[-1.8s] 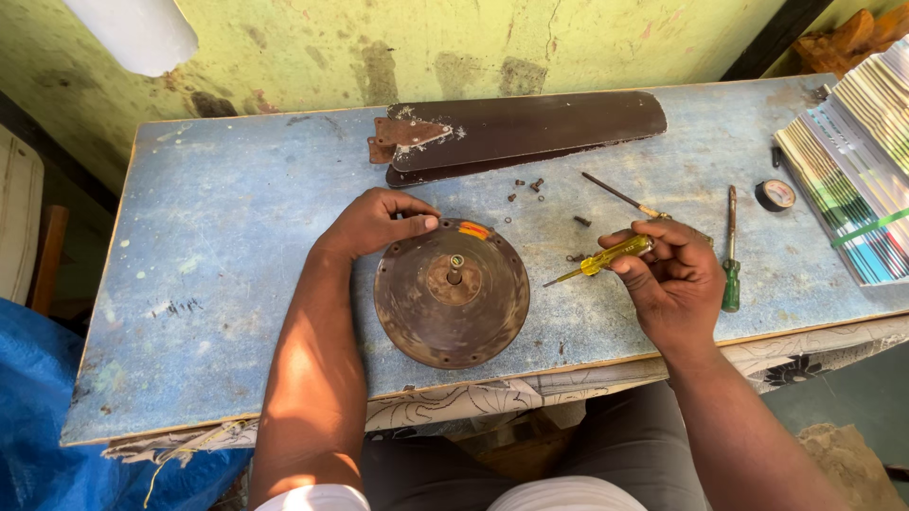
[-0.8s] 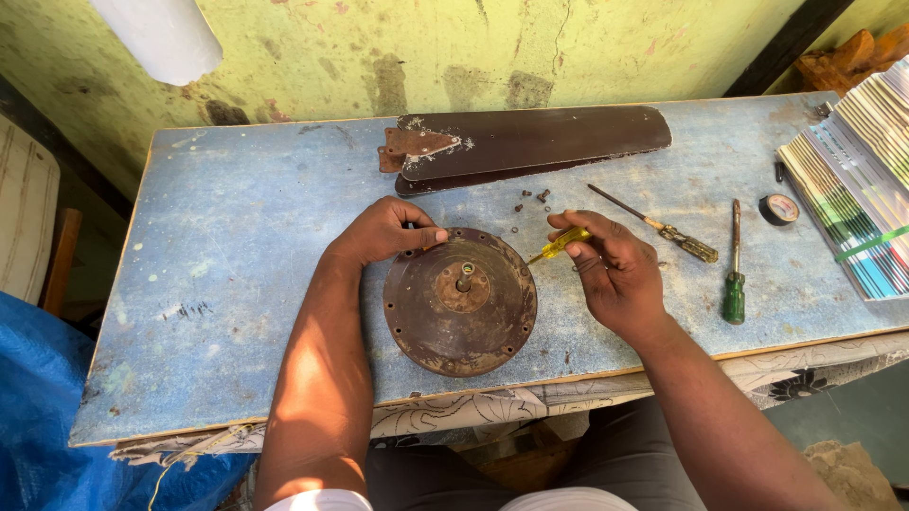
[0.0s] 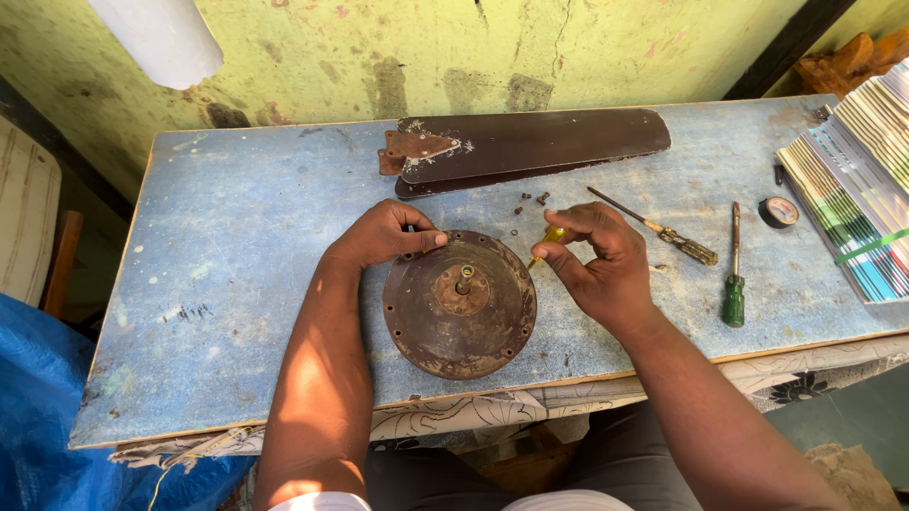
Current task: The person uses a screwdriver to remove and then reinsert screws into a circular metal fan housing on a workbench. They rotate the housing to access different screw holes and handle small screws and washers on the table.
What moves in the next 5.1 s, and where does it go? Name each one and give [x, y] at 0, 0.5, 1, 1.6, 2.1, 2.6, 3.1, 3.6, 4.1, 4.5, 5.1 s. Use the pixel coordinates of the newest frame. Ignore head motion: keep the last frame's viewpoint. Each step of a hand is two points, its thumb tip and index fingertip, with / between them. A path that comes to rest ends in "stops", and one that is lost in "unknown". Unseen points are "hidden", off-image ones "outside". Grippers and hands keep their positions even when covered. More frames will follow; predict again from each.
yellow-handled screwdriver: [550, 243] [551, 240] [549, 243] [548, 244] [559, 237] [548, 240] [538, 240] [529, 241] [542, 242] [546, 247] [546, 248]
right hand: [535, 252]/[546, 221] [548, 241]/[549, 212] [550, 254]/[547, 226] [551, 256]/[545, 234] [563, 218]/[561, 219] [571, 204]/[557, 254] [565, 216]/[562, 260] [541, 198]/[524, 249] [538, 235]/[550, 210] [524, 256]/[539, 221] [527, 260]/[536, 218]

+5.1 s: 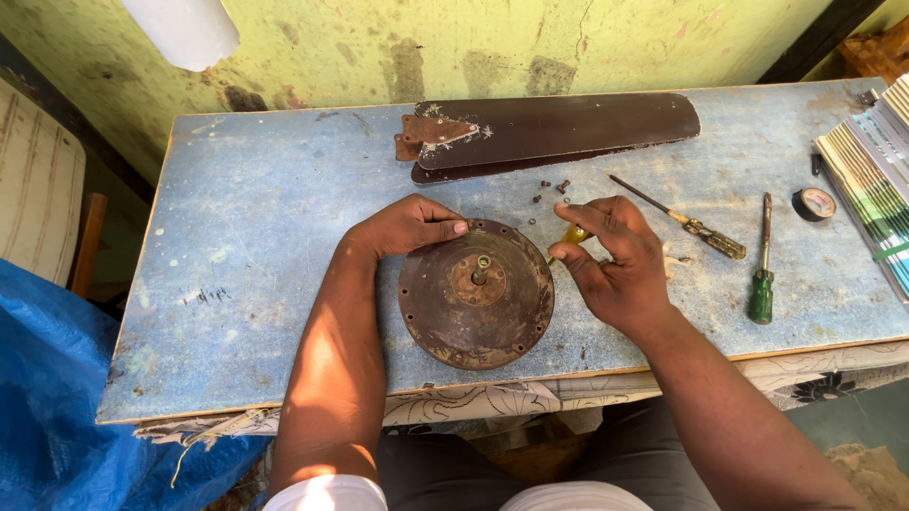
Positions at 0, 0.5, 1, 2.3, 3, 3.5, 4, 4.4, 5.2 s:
round brown metal fan housing: [476, 294] [476, 294] [476, 294] [476, 295] [476, 295] [474, 296] [477, 295] [475, 297] [485, 270]
yellow-handled screwdriver: [571, 238] [569, 240] [572, 243] [577, 232] [635, 225] [569, 262] [623, 223] [587, 332] [584, 256]
left hand: [464, 229]/[469, 234] [464, 229]/[469, 233] [464, 230]/[468, 234] [464, 230]/[468, 233] [465, 230]/[468, 235] [463, 230]/[468, 234] [459, 230]/[449, 241] [463, 233]/[446, 244] [455, 212]/[456, 215]
right hand: [550, 251]/[561, 208] [560, 240]/[569, 215] [571, 243]/[571, 219] [569, 239]/[579, 202] [628, 194]/[625, 207] [548, 266]/[552, 262] [605, 226]/[610, 213] [559, 366]/[559, 298] [561, 260]/[563, 248]

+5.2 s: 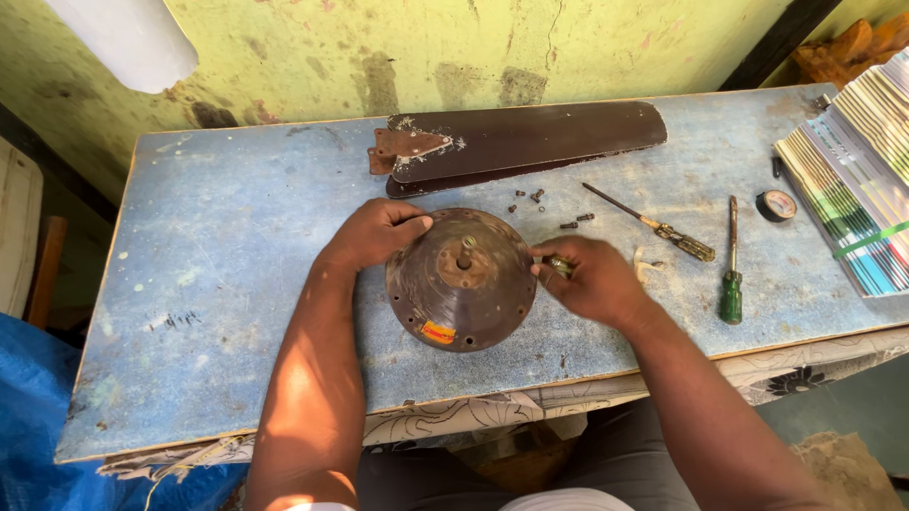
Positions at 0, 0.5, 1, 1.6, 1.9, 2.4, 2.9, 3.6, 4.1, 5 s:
yellow-handled screwdriver: [558, 264] [593, 206] [574, 229] [567, 232] [563, 229] [553, 226] [557, 234] stops
right hand: [536, 269]/[538, 256] [595, 210]/[607, 181] [576, 237]/[585, 202] [571, 241]/[570, 206] [569, 235]/[560, 203] [543, 227]/[545, 196] [544, 234]/[552, 205] [567, 234]/[569, 203] [542, 243]/[553, 209] [550, 238]/[563, 210]

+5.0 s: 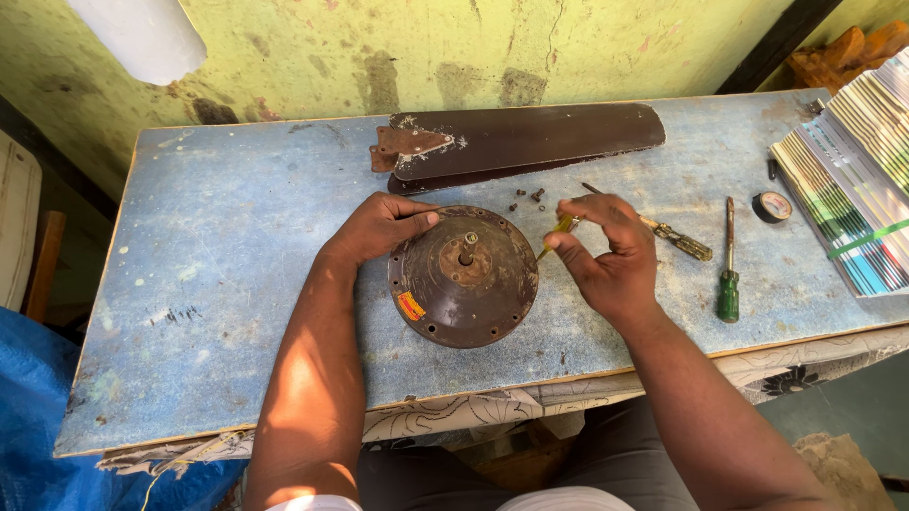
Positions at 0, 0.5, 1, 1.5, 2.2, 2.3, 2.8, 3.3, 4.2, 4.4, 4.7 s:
yellow-handled screwdriver: [558, 231] [562, 232] [569, 249] [584, 232] [590, 286] [624, 276] [631, 288] [601, 286] [591, 247] [549, 237] [536, 239]
left hand: [436, 221]/[442, 214] [436, 220]/[443, 214] [436, 222]/[441, 216] [434, 224]/[441, 218] [421, 221]/[410, 231] [413, 225]/[399, 233] [390, 272]/[405, 229] [485, 255]/[437, 229] [417, 220]/[404, 200] [439, 227]/[440, 223] [438, 230]/[445, 224]
right hand: [550, 236]/[564, 209] [554, 243]/[561, 203] [539, 264]/[544, 236] [554, 234]/[556, 230] [565, 300]/[566, 272] [604, 277]/[596, 264] [658, 286]/[655, 272] [614, 301]/[617, 295] [606, 239]/[616, 204] [558, 237]/[565, 203] [540, 239]/[547, 208]

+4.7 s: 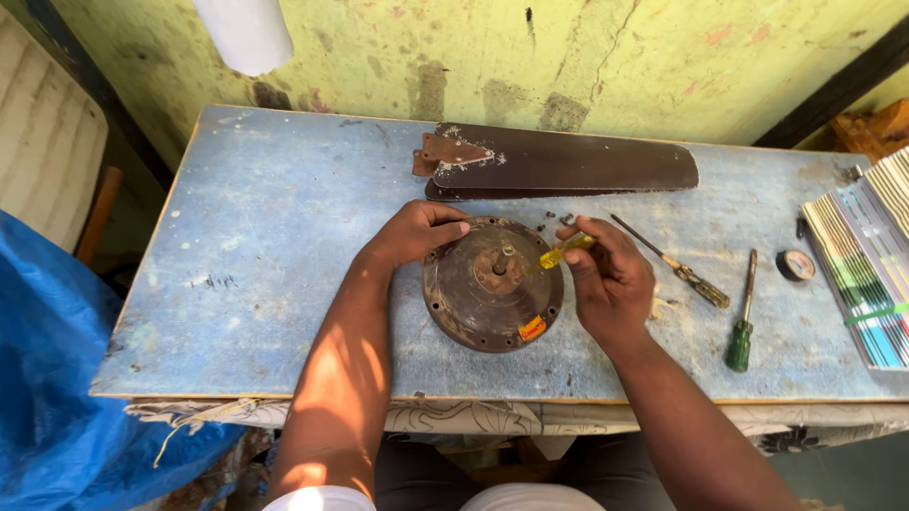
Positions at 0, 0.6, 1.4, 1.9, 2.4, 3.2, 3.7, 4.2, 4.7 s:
yellow-handled screwdriver: [562, 251] [542, 252] [531, 262] hidden hidden [522, 267] [520, 265] hidden hidden
right hand: [566, 252]/[577, 223] [538, 252]/[545, 220] [590, 213]/[558, 241] [579, 211]/[555, 242] [564, 209]/[546, 244] [599, 202]/[564, 252] [575, 190]/[548, 233] [563, 197]/[540, 249] [590, 203]/[572, 252]

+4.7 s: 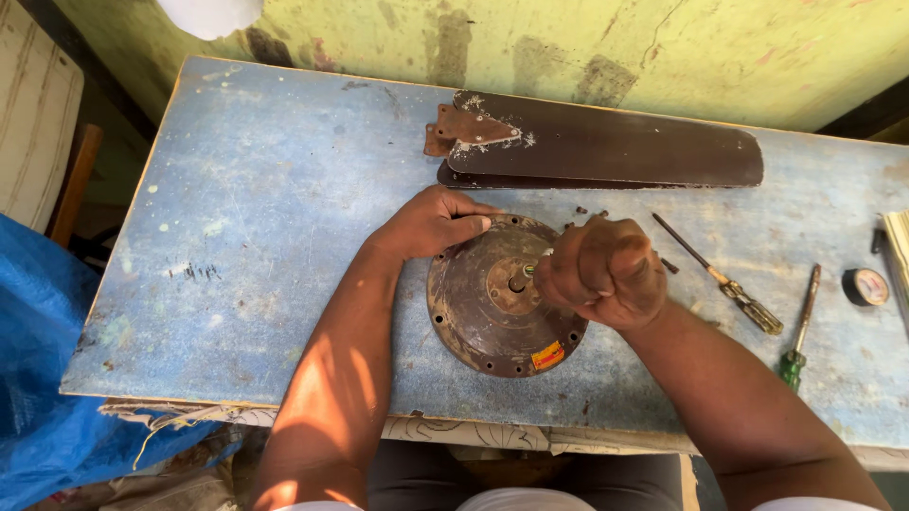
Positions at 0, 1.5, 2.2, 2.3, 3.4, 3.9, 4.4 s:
yellow-handled screwdriver: hidden [581, 295] [629, 305] [621, 308] [579, 303] [574, 307] hidden
left hand: [486, 227]/[498, 219] [487, 225]/[498, 218] [482, 214]/[450, 224] [488, 204]/[478, 200] [495, 232]/[474, 235] stops
right hand: [645, 246]/[611, 293] [685, 235]/[633, 251] [775, 258]/[693, 279] [760, 260]/[692, 266] [676, 277]/[609, 280] [662, 285]/[599, 287] [603, 231]/[566, 268]

